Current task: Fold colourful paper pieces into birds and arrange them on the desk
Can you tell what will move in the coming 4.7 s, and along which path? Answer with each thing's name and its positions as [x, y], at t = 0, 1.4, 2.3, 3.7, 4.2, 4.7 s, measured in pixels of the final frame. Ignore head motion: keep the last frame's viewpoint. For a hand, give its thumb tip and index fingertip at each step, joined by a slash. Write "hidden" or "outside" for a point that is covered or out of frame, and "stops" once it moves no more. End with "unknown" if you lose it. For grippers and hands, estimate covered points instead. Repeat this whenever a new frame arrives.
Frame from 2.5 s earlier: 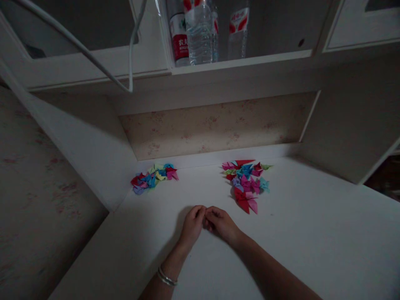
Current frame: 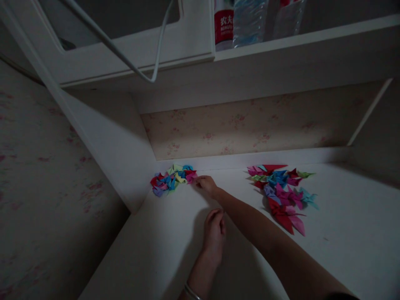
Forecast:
left hand: [223, 212]/[223, 215] [235, 220]/[235, 223] [236, 221]/[235, 226] stops

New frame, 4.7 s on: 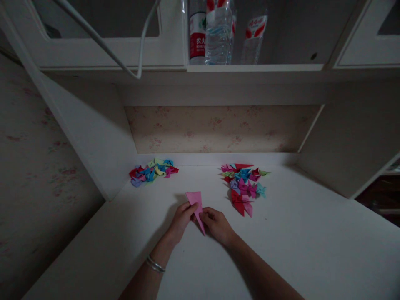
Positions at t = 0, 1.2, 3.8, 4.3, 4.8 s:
light pink paper bird: [196, 205] [196, 205] hidden [235, 159] [246, 165]

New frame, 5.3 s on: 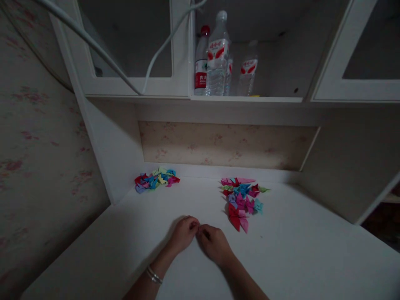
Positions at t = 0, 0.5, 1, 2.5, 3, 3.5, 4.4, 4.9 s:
blue paper bird: [152, 182] [152, 182] [152, 182] [153, 182] [154, 182] [168, 191] [210, 220] [208, 218]
left hand: [196, 226]/[200, 226] [196, 226]/[201, 226] [197, 226]/[201, 227] [154, 186]/[152, 185] [153, 187]/[151, 184] unknown
right hand: [202, 231]/[196, 233] [201, 231]/[197, 234] [202, 231]/[197, 234] [201, 232]/[197, 236] [201, 232]/[197, 235] [201, 231]/[197, 235] [211, 219]/[206, 211] [211, 219]/[209, 218]

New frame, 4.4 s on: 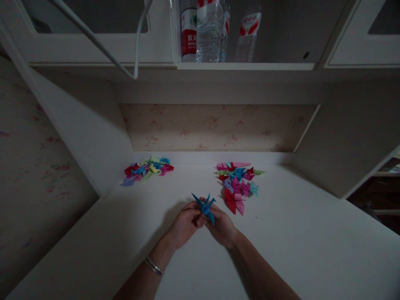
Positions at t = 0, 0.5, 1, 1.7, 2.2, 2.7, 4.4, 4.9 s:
blue paper bird: [206, 208] [204, 206] [206, 206] [205, 206] [205, 206] [205, 207] [264, 197] [263, 200]
left hand: [201, 212]/[203, 207] [199, 206]/[201, 205] [202, 206]/[202, 206] [202, 207]/[203, 209] [201, 208]/[203, 209] [202, 208]/[203, 209] [250, 198]/[248, 198] [247, 198]/[248, 199]
right hand: [206, 207]/[202, 199] [207, 208]/[205, 206] stops

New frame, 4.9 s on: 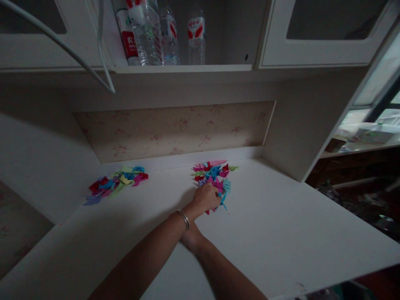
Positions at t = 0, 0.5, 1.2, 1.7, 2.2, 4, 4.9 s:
magenta paper bird: [138, 179] [138, 179] [138, 179] [138, 179] [138, 179] [138, 180] [158, 216]

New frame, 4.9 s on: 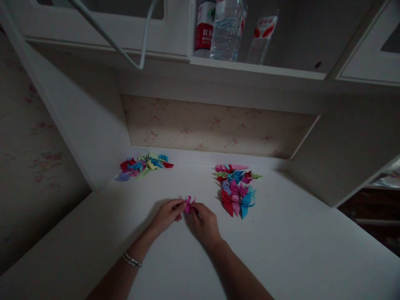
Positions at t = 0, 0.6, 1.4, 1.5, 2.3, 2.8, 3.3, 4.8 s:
magenta paper bird: [188, 205] [189, 202] [188, 206] [188, 207] [189, 207] [188, 208] [189, 207] [262, 193]
right hand: [193, 210]/[188, 206] [189, 214]/[181, 209] [192, 206]/[188, 205] [193, 205]/[189, 204] [194, 203]/[190, 205] [195, 203]/[190, 205] [194, 203]/[190, 206] [264, 194]/[262, 194]

